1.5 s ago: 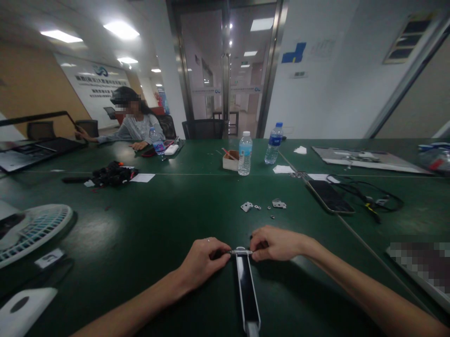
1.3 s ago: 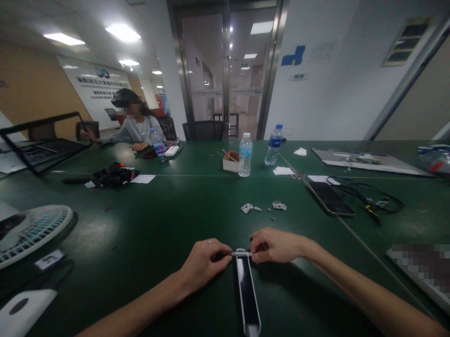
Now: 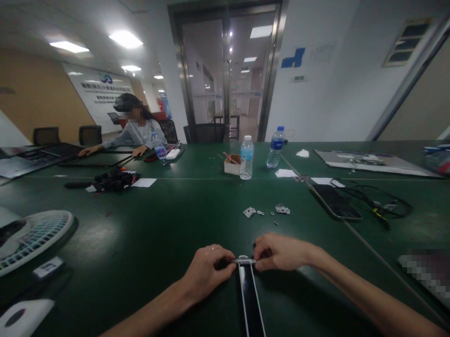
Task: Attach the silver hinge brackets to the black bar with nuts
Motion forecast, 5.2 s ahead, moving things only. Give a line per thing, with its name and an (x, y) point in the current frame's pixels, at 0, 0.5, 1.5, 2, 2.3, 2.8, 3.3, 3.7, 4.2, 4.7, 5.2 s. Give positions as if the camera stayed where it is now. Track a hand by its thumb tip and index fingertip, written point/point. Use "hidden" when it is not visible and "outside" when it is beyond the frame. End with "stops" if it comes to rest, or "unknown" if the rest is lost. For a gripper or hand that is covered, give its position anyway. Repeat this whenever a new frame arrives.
silver hinge bracket: (249, 213) (249, 213) (248, 212) (225, 245) (224, 250) (225, 264) (227, 263) (228, 262) (228, 265) stops
left hand: (233, 267)/(236, 263) (233, 265)/(236, 263) (234, 269)/(234, 258) (223, 245)/(223, 240) (222, 251)/(223, 237) (222, 258)/(226, 258) (229, 263)/(232, 257) (230, 264)/(233, 258) (230, 265)/(233, 263) stops
right hand: (259, 270)/(259, 271) (259, 269)/(259, 270) (255, 220)/(249, 216) (237, 254)/(228, 251) (241, 253)/(230, 243) (262, 267)/(259, 267) (263, 268)/(264, 275) (263, 269)/(264, 278) (261, 268)/(263, 278) (260, 268)/(262, 274) (280, 214)/(275, 203)

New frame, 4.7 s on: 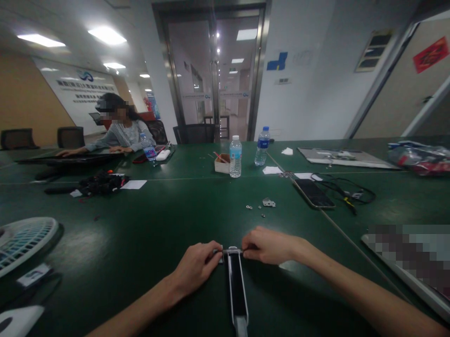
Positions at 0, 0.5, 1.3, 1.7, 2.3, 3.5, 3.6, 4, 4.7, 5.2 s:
black bar with silver frame: (237, 286) (237, 285) (236, 282) (236, 281) (236, 284) (233, 272) stops
silver hinge bracket: (269, 203) (267, 204) (257, 220) (253, 245) (248, 254) (242, 243) stops
small metal washer: (263, 216) (263, 216) (263, 216) (263, 216) (263, 216) hidden hidden (260, 213) (236, 237) (236, 239)
left hand: (221, 256)/(223, 255) (220, 255)/(224, 255) (219, 254)/(224, 254) (219, 254)/(223, 255) (219, 254)/(223, 255) (215, 247)/(220, 245) stops
right hand: (249, 256)/(250, 261) (266, 208)/(262, 198) (261, 229)/(258, 226) (255, 252)/(253, 250) (254, 267)/(250, 255) (250, 221)/(251, 219) (259, 214)/(259, 209) (263, 213)/(262, 216) (244, 243)/(241, 245) (242, 242)/(239, 243)

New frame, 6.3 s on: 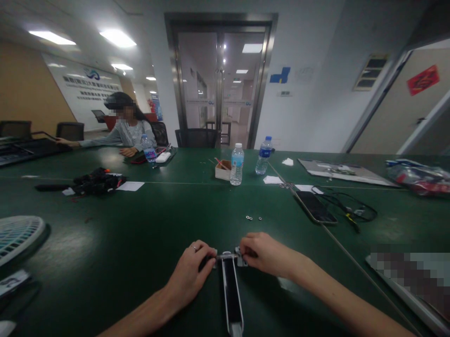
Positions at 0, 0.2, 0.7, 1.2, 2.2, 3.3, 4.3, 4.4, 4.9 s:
silver hinge bracket: (214, 262) (214, 261) (214, 261) (215, 258) (214, 260) (219, 257) (220, 258) (219, 258) (218, 252)
small metal washer: (247, 217) (247, 217) (247, 217) (247, 217) (247, 217) (247, 219) (227, 236) (219, 247) hidden
right hand: (247, 258)/(245, 260) (248, 257)/(246, 260) (244, 251)/(241, 255) (245, 259)/(239, 258) (242, 257)/(239, 257) (249, 224)/(245, 216) (233, 242)/(225, 237) (226, 255)/(219, 250) (223, 266)/(215, 264)

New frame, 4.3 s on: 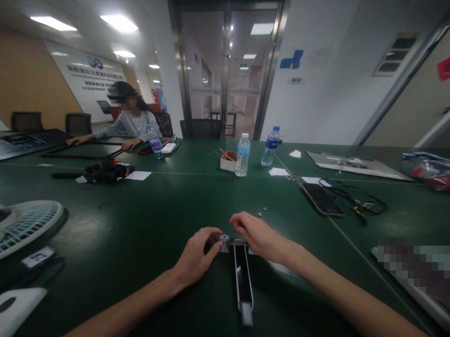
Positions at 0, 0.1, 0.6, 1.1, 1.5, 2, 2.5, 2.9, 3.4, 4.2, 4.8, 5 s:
small metal washer: (231, 223) (224, 232) hidden hidden hidden hidden hidden hidden hidden hidden hidden hidden
small metal nut: (259, 214) (259, 214) (259, 214) (259, 214) (259, 214) (259, 214) (259, 214) (259, 214) (259, 213) (247, 242) (246, 244) (246, 246)
left hand: (219, 243)/(222, 236) (220, 243)/(223, 240) (223, 249)/(225, 250) (221, 246)/(227, 242) (222, 246)/(227, 243) (222, 246)/(225, 243) (222, 246)/(227, 244) (221, 245)/(225, 242) (220, 246)/(222, 241) (221, 247)/(222, 248) stops
right hand: (237, 229)/(230, 224) (231, 240)/(223, 236) (228, 250)/(220, 248) (251, 247)/(254, 244) (255, 248)/(254, 248) (251, 247)/(250, 247) (250, 246)/(252, 248) (248, 250)/(248, 247) (260, 216)/(258, 215) (248, 249)/(246, 245) stops

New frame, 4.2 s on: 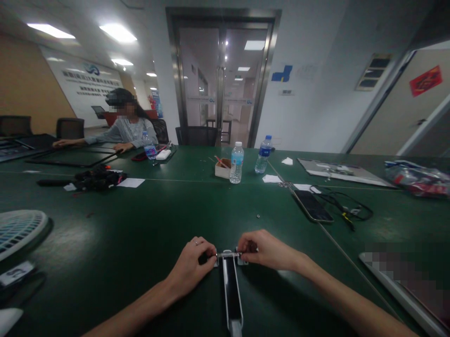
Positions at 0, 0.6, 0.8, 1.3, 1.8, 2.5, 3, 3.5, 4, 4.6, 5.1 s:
small metal nut: (258, 216) (258, 216) (258, 216) (258, 216) (258, 216) (258, 216) (258, 216) (258, 216) (260, 217) (219, 254) (215, 255)
right hand: (242, 259)/(240, 254) (243, 258)/(241, 256) (242, 260)/(242, 257) (241, 256)/(240, 257) (242, 260)/(243, 259) (244, 261)/(243, 255) (243, 256)/(242, 256) (244, 251)/(242, 246) (263, 219)/(259, 220) (221, 251)/(219, 258) (219, 250)/(216, 257)

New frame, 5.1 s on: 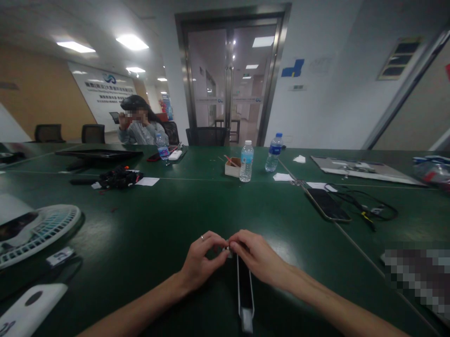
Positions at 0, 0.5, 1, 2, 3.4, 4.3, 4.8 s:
right hand: (232, 243)/(228, 250) (257, 255)/(256, 253) stops

